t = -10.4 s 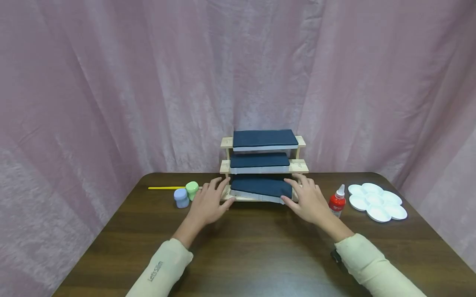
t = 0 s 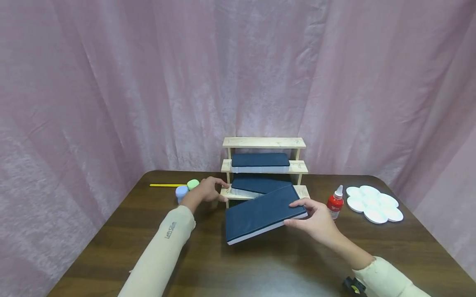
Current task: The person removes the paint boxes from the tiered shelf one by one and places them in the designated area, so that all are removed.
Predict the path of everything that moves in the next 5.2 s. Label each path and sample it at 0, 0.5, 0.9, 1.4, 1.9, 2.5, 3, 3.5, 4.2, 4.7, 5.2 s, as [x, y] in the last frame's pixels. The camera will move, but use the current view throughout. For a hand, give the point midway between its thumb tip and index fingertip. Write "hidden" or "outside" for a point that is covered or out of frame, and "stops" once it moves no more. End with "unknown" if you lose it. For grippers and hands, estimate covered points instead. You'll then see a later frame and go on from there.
dark blue flat paint box: [264, 214] [261, 220] [261, 219] [260, 218] [258, 219] [256, 221] [256, 223] stops
right hand: [285, 212] [280, 216] [278, 216] [276, 216] [275, 218] [279, 218] [279, 223] [280, 224] [281, 229] [279, 229] [278, 226]

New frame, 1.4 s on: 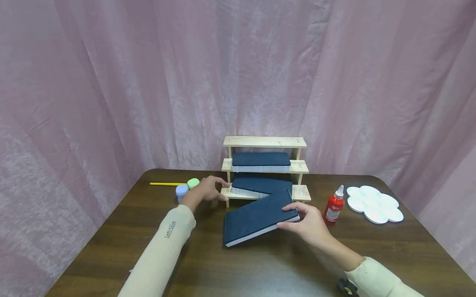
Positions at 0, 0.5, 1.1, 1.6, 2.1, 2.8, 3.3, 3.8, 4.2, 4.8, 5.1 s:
dark blue flat paint box: [260, 218] [258, 218] [257, 221] [256, 223] [257, 224] [257, 226] [256, 225] [255, 224] stops
right hand: [277, 215] [275, 218] [279, 218] [279, 223] [280, 224] [281, 229] [279, 228] stops

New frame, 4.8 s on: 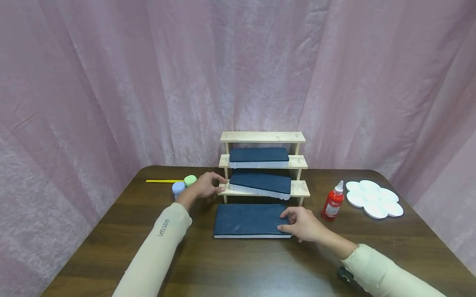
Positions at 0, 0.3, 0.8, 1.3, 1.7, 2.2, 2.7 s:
right hand: [276, 223] [277, 223] [278, 223] [280, 218] [279, 211] [278, 199] [281, 187]

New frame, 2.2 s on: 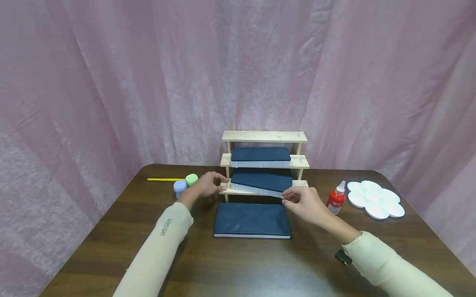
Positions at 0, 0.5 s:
right hand: [279, 199] [283, 187]

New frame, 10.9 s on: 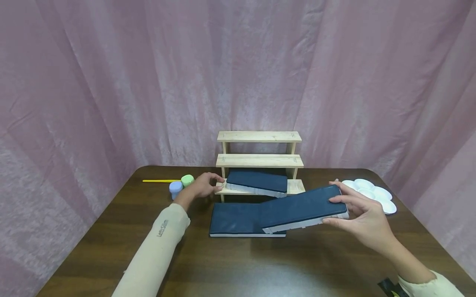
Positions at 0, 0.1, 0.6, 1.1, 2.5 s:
dark blue flat paint box: [303, 210] [304, 210] [312, 213] [322, 215] [332, 220]
right hand: [324, 210] [325, 212] [336, 215] [344, 220] [353, 221]

